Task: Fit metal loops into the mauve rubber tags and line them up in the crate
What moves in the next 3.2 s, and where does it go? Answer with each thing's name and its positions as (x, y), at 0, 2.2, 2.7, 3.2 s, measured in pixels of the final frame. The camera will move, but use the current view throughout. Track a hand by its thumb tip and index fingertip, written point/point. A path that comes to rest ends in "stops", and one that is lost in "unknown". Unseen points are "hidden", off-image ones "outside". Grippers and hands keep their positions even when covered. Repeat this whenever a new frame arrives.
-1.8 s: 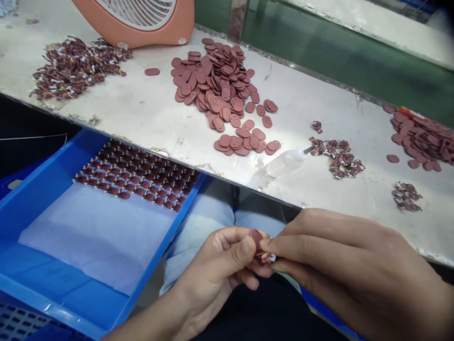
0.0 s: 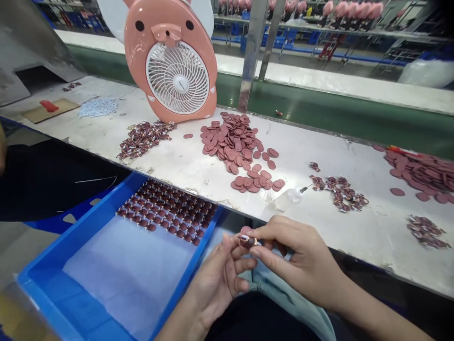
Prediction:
mauve oval rubber tag: (246, 234) hidden (158, 225) (158, 225)
small brown and silver loop piece: (249, 242) hidden (152, 222) (152, 222)

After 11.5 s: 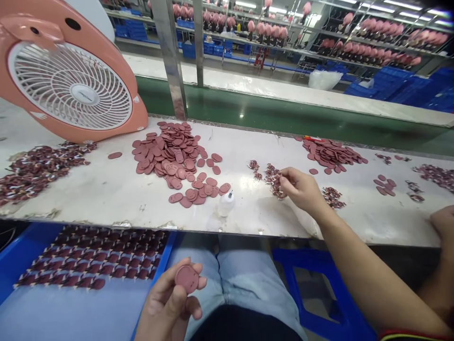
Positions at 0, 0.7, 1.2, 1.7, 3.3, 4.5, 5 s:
mauve oval rubber tag: hidden (208, 303) (210, 303) (210, 296) (209, 299) (204, 306) (186, 305)
small brown and silver loop piece: (279, 177) (226, 281) (218, 298) (216, 295) (217, 310) (208, 316) (191, 296)
right hand: (274, 178)/(273, 180) (230, 289)/(218, 283) (228, 308)/(213, 308) (225, 298)/(220, 307) (225, 310)/(215, 317) (218, 316)/(212, 328) (202, 315)/(188, 295)

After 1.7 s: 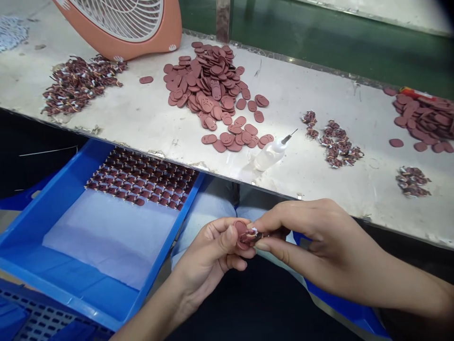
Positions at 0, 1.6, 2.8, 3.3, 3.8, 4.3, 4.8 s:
mauve oval rubber tag: (242, 234) (243, 237) (234, 243) (213, 237) (201, 224) (179, 199) (136, 209)
small brown and silver loop piece: (252, 235) (254, 249) (241, 253) (217, 232) (205, 221) (167, 214) (126, 215)
left hand: (239, 227)/(248, 236) (245, 235)/(250, 231) (232, 238)/(240, 234) (206, 222)/(225, 224) (196, 212)/(223, 216) (188, 215)/(185, 218) (139, 213)/(138, 214)
right hand: (261, 241)/(256, 247) (263, 251)/(250, 254) (256, 254)/(246, 261) (239, 248)/(226, 226) (216, 226)/(203, 218) (192, 219)/(183, 209) (217, 219)/(208, 212)

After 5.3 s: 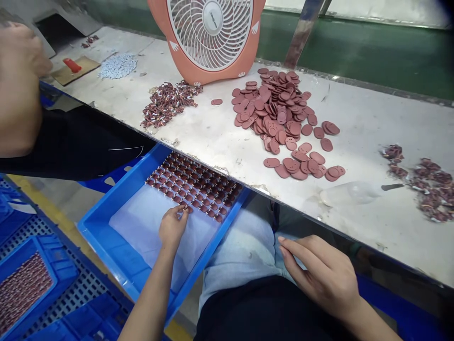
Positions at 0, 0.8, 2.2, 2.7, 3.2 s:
mauve oval rubber tag: (271, 163) (271, 163) (314, 273) (319, 265) (321, 267)
translucent glue bottle with needle tip: (349, 194) (349, 194) (370, 245) (419, 289) outside
left hand: (188, 210)/(184, 207) (194, 199)/(187, 192) (317, 273)/(320, 264) (327, 274)/(321, 249) (330, 279)/(324, 251)
right hand: (286, 248)/(280, 242) (337, 240)/(358, 229) (359, 254)/(366, 219) unknown

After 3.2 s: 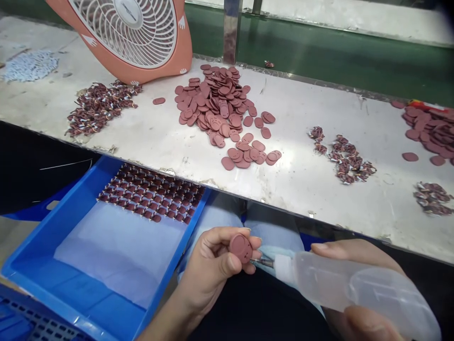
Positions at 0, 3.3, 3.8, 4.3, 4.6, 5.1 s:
mauve oval rubber tag: (241, 249) hidden hidden (236, 225) (246, 255) (241, 262)
small brown and silver loop piece: (269, 64) (269, 64) (355, 81) outside (276, 230) (257, 249)
translucent glue bottle with needle tip: (355, 289) (288, 168) stops
right hand: (354, 313)/(322, 248) (356, 99)/(352, 89) unknown

